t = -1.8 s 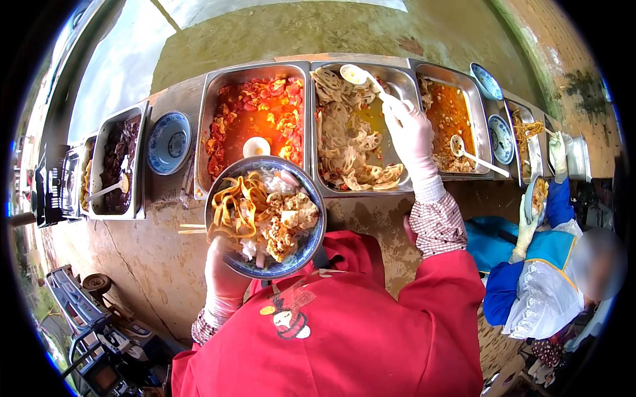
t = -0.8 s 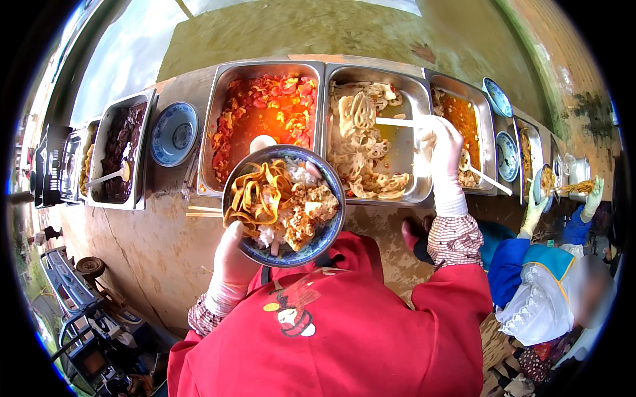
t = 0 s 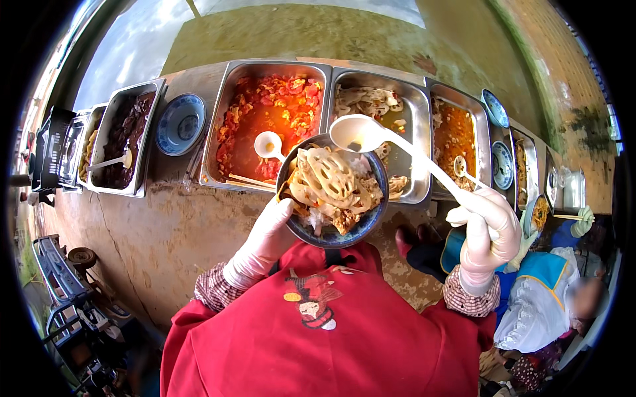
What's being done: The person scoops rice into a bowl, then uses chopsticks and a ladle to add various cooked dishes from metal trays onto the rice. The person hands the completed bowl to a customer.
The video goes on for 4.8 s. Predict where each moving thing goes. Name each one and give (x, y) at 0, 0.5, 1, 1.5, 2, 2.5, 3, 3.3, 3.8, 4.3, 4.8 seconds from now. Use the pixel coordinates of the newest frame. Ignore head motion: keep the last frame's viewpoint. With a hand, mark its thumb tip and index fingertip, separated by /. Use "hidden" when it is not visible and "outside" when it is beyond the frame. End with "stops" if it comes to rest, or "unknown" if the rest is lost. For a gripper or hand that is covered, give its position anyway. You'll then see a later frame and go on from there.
blue patterned bowl of rice and toppings: (332, 192) (321, 201) (302, 228) (202, 261) (114, 277) (90, 284) (69, 243) (60, 216) (55, 197) (56, 189) (54, 188)
pair of wooden chopsticks: (252, 184) (244, 197) (228, 226) (158, 263) (98, 279) (86, 307) (59, 262) (47, 226) (44, 193) (44, 182) (43, 181)
white plastic ladle: (395, 140) (363, 166) (450, 118) (412, 159) (415, 162) (427, 168) (427, 168) (427, 168) (427, 168) hidden hidden
white plastic ladle: hidden hidden hidden (90, 190) (90, 190) (90, 190) (86, 172) (82, 156) (91, 125) (88, 128) (85, 126)
left hand: (286, 203)/(310, 179) (280, 212)/(303, 186) (267, 240)/(288, 211) (173, 278)/(193, 246) (102, 289)/(117, 268) (86, 304)/(91, 288) (61, 262)/(68, 250) (49, 229)/(57, 220) (43, 201)/(54, 194) (44, 191)/(55, 186) (42, 190)/(54, 183)
right hand: (466, 206)/(467, 193) (405, 259)/(403, 242) (477, 215)/(477, 195) (372, 225)/(374, 203) (318, 251)/(315, 224) (97, 229)/(83, 210) (82, 195)/(79, 190) (76, 172)/(73, 166) (81, 145)/(82, 137) (78, 142)/(80, 138) (77, 141)/(78, 136)

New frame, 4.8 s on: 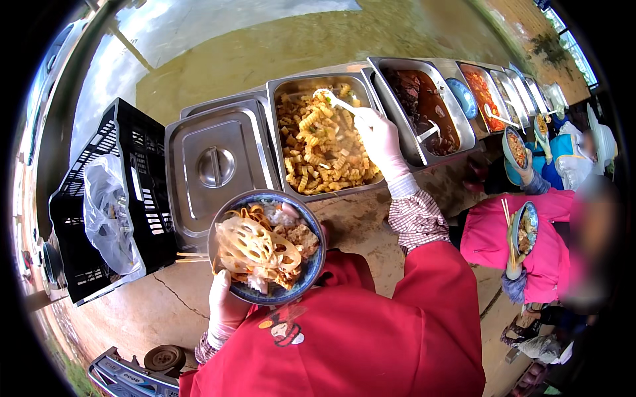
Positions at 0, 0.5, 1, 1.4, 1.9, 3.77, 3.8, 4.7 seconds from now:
white plastic ladle: (340, 103) (355, 133) (345, 142) (357, 148) (325, 213) (326, 208) (333, 198) (342, 111)
left hand: (219, 274)/(237, 246) (218, 273)/(236, 245) (223, 270)/(239, 243) (230, 265)/(253, 236) (232, 269)/(256, 233) (230, 266)/(250, 230) (229, 266)/(249, 231) (230, 269)/(247, 241)
right hand: (358, 119)/(358, 112) (374, 141)/(372, 137) (380, 145)/(375, 142) (416, 169)/(408, 160) (376, 289)/(365, 290) (392, 275)/(389, 273) (403, 265)/(402, 260) (356, 129)/(355, 122)

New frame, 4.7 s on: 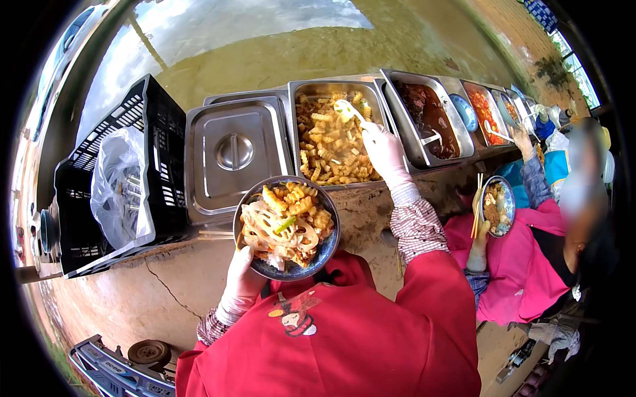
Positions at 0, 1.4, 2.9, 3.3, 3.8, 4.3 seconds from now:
blue patterned bowl of rice and toppings: (286, 228) (291, 224) (291, 212) (302, 211) (334, 210) (449, 224)
pair of wooden chopsticks: (217, 235) (221, 232) (217, 208) (224, 203) (250, 191) (423, 194)
white plastic ladle: (356, 115) (317, 224) (366, 170) (365, 165) (379, 156) (421, 181)
left hand: (243, 248)/(259, 226) (248, 240)/(268, 216) (234, 218)/(264, 197) (247, 216)/(279, 192) (277, 213)/(308, 189) (430, 212)/(438, 206)
right hand: (368, 132)/(368, 126) (394, 268)/(390, 268) (351, 194)/(349, 171) (348, 190)/(344, 172) (356, 196)/(357, 177) (419, 256)/(421, 245)

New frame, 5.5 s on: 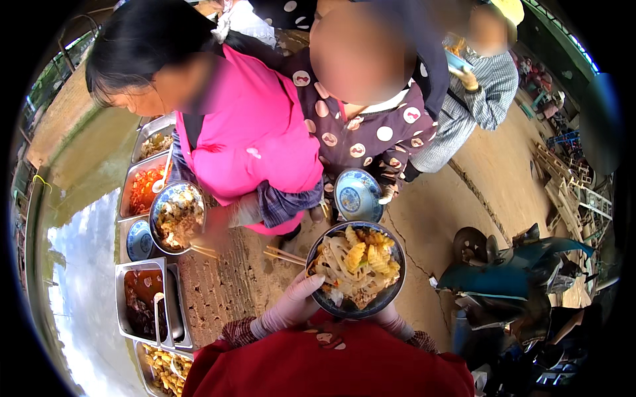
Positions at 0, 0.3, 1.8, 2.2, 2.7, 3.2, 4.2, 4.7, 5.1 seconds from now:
blue patterned bowl of rice and toppings: (356, 269) (418, 295) (427, 115) (388, 65) (339, 33) (324, 44) (280, 37) (260, 50) (260, 58)
pair of wooden chopsticks: (286, 256) (356, 267) (390, 114) (360, 69) (324, 40) (311, 52) (274, 49) (268, 59) (273, 62)
left hand: (320, 275)/(340, 261) (395, 300)/(407, 291) (414, 116)/(415, 115) (379, 68)/(379, 69) (335, 34)/(333, 37) (320, 47)/(320, 48) (280, 39)/(276, 41) (265, 50)/(259, 56) (268, 55)/(263, 64)
right hand: (368, 273)/(358, 265) (418, 291)/(409, 282) (428, 132)/(416, 133) (401, 76)/(388, 76) (346, 34)/(341, 37) (326, 55)/(323, 53) (281, 49)/(278, 51) (247, 54)/(244, 56) (242, 83)/(238, 86)

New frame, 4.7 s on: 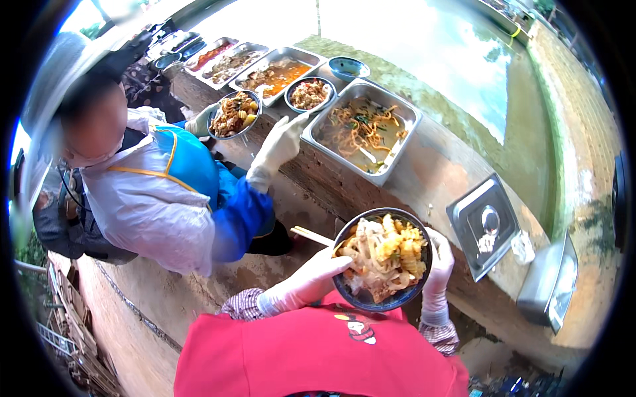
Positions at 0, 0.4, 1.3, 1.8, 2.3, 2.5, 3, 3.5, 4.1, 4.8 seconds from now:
blue patterned bowl of rice and toppings: (382, 259) (348, 225) (330, 211) (331, 207) (331, 208) (330, 207) (330, 208) (330, 206) (330, 202) (336, 175)
pair of wooden chopsticks: (313, 236) (279, 228) (263, 225) (264, 219) (263, 221) (263, 221) (263, 222) (263, 223) (264, 224) (272, 202)
white plastic ladle: hidden (314, 119) (353, 99) (354, 101) (363, 117) (359, 117) (361, 120) (368, 133) (374, 130) (371, 146)
left hand: (352, 259)/(369, 243) (314, 239)/(326, 221) (294, 227)/(303, 213) (296, 221)/(308, 210) (295, 222)/(306, 209) (295, 222)/(306, 208) (295, 222)/(303, 205) (294, 223)/(302, 205) (294, 220)/(304, 202) (297, 187)/(312, 171)
right hand: (429, 243)/(428, 231) (331, 140)/(323, 120) (375, 128)/(370, 119) (372, 133)/(368, 125) (378, 130)/(377, 125) (372, 141)/(370, 135) (378, 128)/(378, 125) (398, 119)/(392, 126) (410, 122)/(404, 127) (437, 169)/(430, 163)

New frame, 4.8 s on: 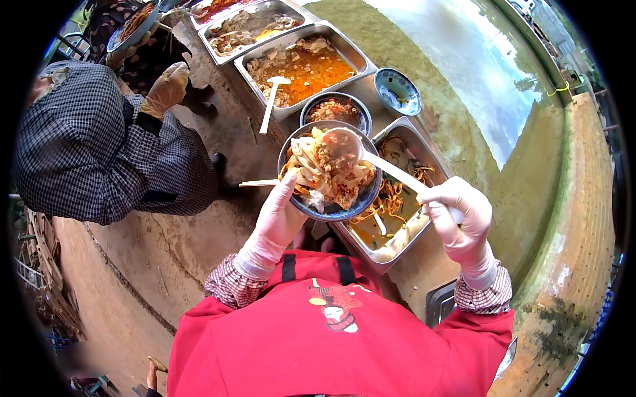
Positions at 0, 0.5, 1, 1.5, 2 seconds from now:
blue patterned bowl of rice and toppings: (330, 171) (321, 171) (321, 175) (313, 178) (295, 209)
pair of wooden chopsticks: (259, 184) (254, 189) (254, 191) (246, 193) (229, 220)
white plastic ladle: (376, 161) (359, 191) (359, 190) (362, 185) (359, 144)
left hand: (289, 175)/(307, 159) (281, 174)/(303, 157) (281, 177)/(302, 160) (275, 182)/(294, 163) (248, 223)/(268, 201)
right hand: (432, 202)/(428, 196) (413, 249)/(407, 248) (413, 263)/(406, 258) (424, 246)/(416, 240) (359, 170)/(364, 159)

